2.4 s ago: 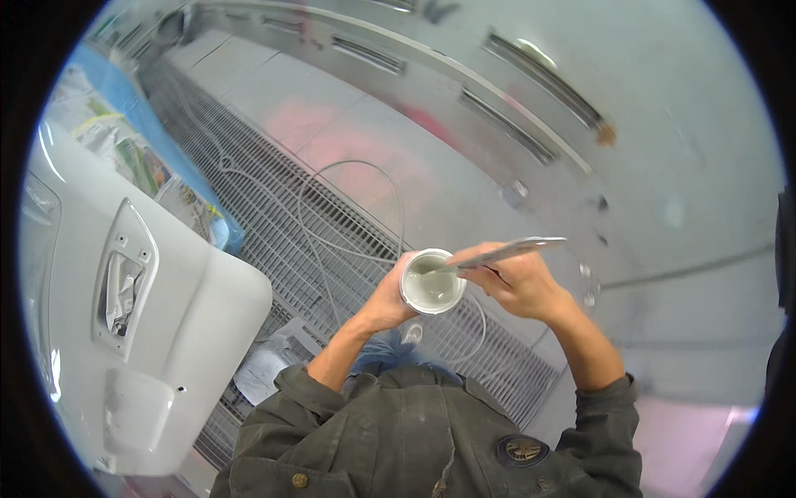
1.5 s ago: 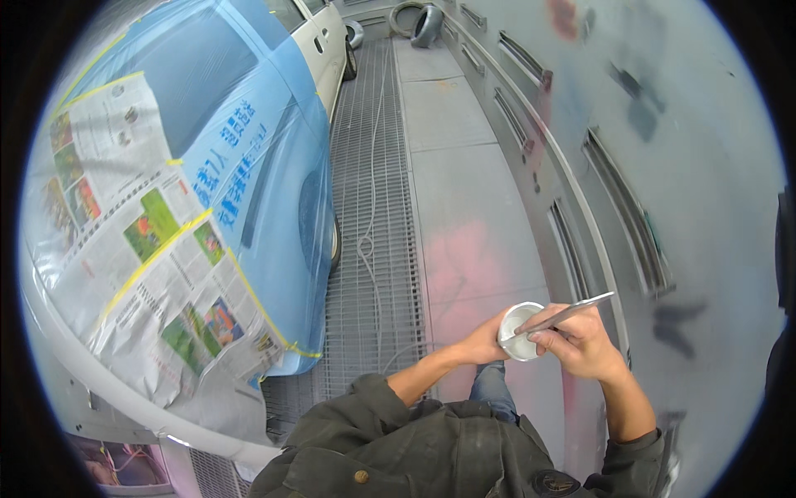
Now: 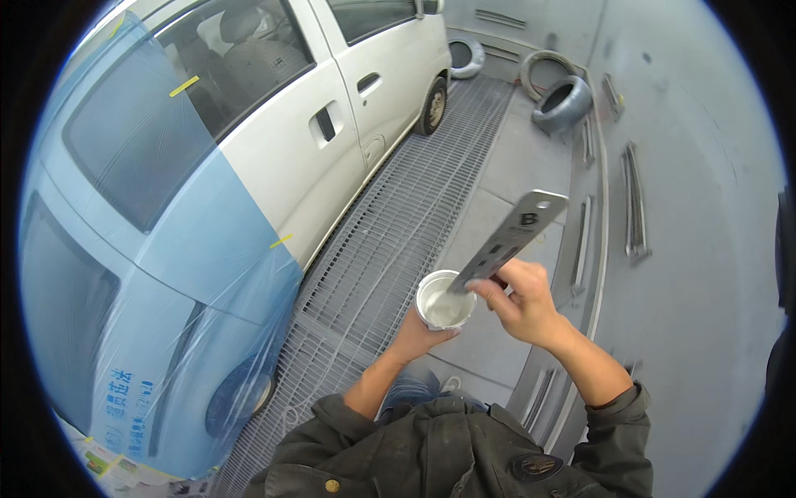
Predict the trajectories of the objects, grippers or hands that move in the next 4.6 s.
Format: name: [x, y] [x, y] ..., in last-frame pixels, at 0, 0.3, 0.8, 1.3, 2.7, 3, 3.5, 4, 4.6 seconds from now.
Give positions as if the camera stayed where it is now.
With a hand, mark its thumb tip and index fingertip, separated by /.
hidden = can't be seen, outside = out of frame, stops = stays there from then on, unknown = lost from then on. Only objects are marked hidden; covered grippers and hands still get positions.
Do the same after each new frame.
white plastic paint cup: [445, 300] [427, 187] [393, 93] [369, 99] [356, 105] [350, 112] [350, 117] [352, 113] [353, 111]
metal paint mixing stick: [500, 248] [440, 126] [388, 43] [357, 68] [344, 84] [334, 65] [334, 66] [339, 67] [344, 77]
left hand: [460, 329]/[450, 291] [447, 203]/[432, 182] [408, 97]/[388, 95] [383, 98]/[365, 101] [370, 101]/[350, 105] [362, 112]/[343, 114] [361, 117]/[346, 118] [364, 113]/[346, 113] [366, 110]/[347, 110]
right hand: [471, 289]/[474, 279] [438, 152]/[452, 150] [390, 56]/[394, 58] [364, 75]/[368, 75] [339, 54]/[337, 58] [334, 62]/[333, 63] [336, 65]/[334, 66] [342, 70]/[342, 70] [348, 79]/[347, 79]

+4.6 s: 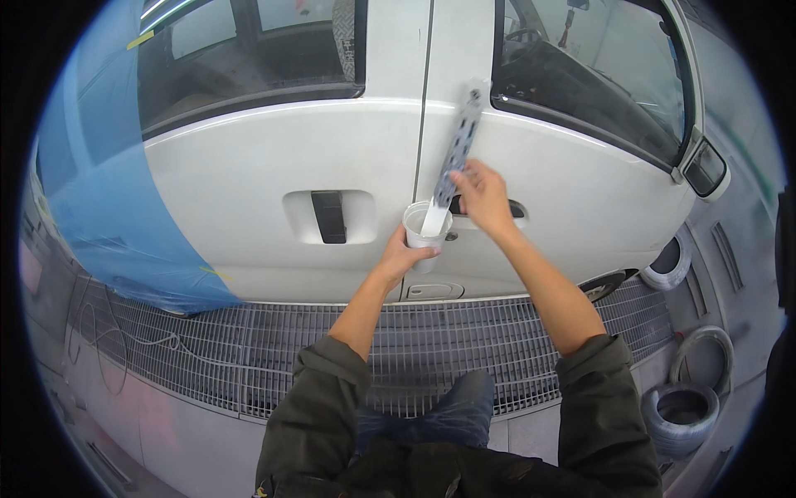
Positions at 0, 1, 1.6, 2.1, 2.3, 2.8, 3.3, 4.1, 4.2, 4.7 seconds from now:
white plastic paint cup: [427, 232] [413, 234] [424, 233] [428, 228] [430, 226] [430, 226] [439, 243] [400, 394] [399, 398] [391, 417]
metal paint mixing stick: [454, 162] [453, 147] [460, 131] [459, 127] [464, 134] [471, 149] [483, 182] [357, 320] [353, 324] [316, 366]
left hand: [439, 253]/[426, 218] [429, 259]/[415, 225] [441, 259]/[423, 220] [445, 254]/[423, 218] [449, 253]/[426, 216] [449, 252]/[425, 216] [458, 274]/[436, 235] [428, 410]/[398, 375] [427, 412]/[397, 379] [423, 426]/[392, 392]
right hand: [455, 172]/[459, 170] [468, 119]/[467, 128] [462, 121]/[466, 129] [464, 116]/[470, 118] [467, 126]/[473, 124] [477, 136]/[480, 141] [485, 187]/[486, 193] [449, 242]/[430, 207] [445, 247]/[427, 214] [425, 249]/[436, 236]

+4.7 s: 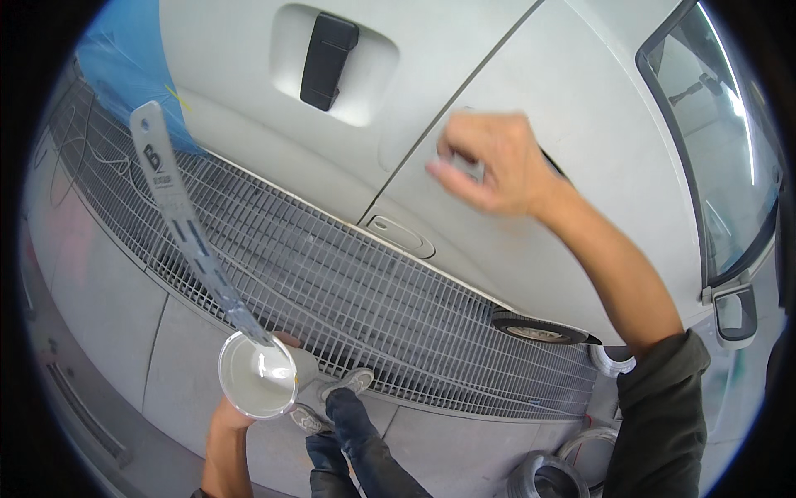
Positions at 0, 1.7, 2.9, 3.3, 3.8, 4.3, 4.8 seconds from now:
right hand: [433, 166]/[458, 158] [99, 439]/[115, 426] unknown

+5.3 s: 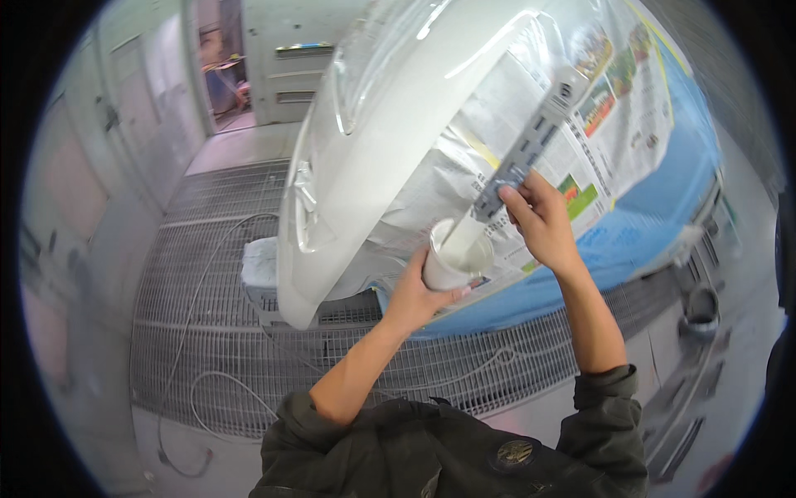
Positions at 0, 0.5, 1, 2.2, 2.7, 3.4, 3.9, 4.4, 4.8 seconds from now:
white plastic paint cup: [456, 255] [449, 221] [444, 221] [419, 211] [428, 208] [430, 204] [425, 213] [430, 213] [406, 320]
metal paint mixing stick: [515, 164] [495, 151] [507, 121] [471, 94] [481, 95] [467, 136] [488, 106] [488, 110] [450, 258]
left hand: [468, 292]/[444, 243] [461, 256]/[439, 212] [462, 250]/[442, 214] [445, 235]/[422, 200] [448, 230]/[425, 197] [451, 229]/[424, 197] [446, 235]/[420, 203] [451, 240]/[426, 210] [409, 350]/[392, 305]
right hand: [498, 194]/[503, 199] [490, 167]/[505, 184] [522, 105]/[530, 125] [487, 83]/[487, 95] [488, 86]/[491, 97] [468, 148]/[480, 154] [495, 96]/[499, 113] [495, 100]/[499, 115] [426, 289]/[433, 284]

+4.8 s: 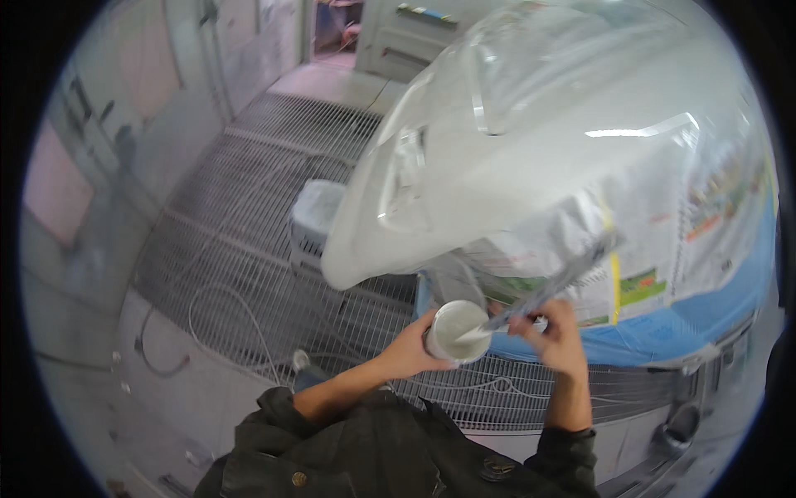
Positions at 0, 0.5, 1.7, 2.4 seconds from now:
white plastic paint cup: [458, 332] [217, 309] [176, 89] [255, 18]
metal paint mixing stick: [537, 296] [201, 265] [163, 80] [250, 9]
left hand: [451, 363]/[447, 312] [221, 323]/[213, 292] [186, 89]/[178, 86] [261, 19]/[258, 18]
right hand: [503, 317]/[510, 315] [206, 273]/[202, 255] [264, 89]/[266, 91] [327, 58]/[324, 72]

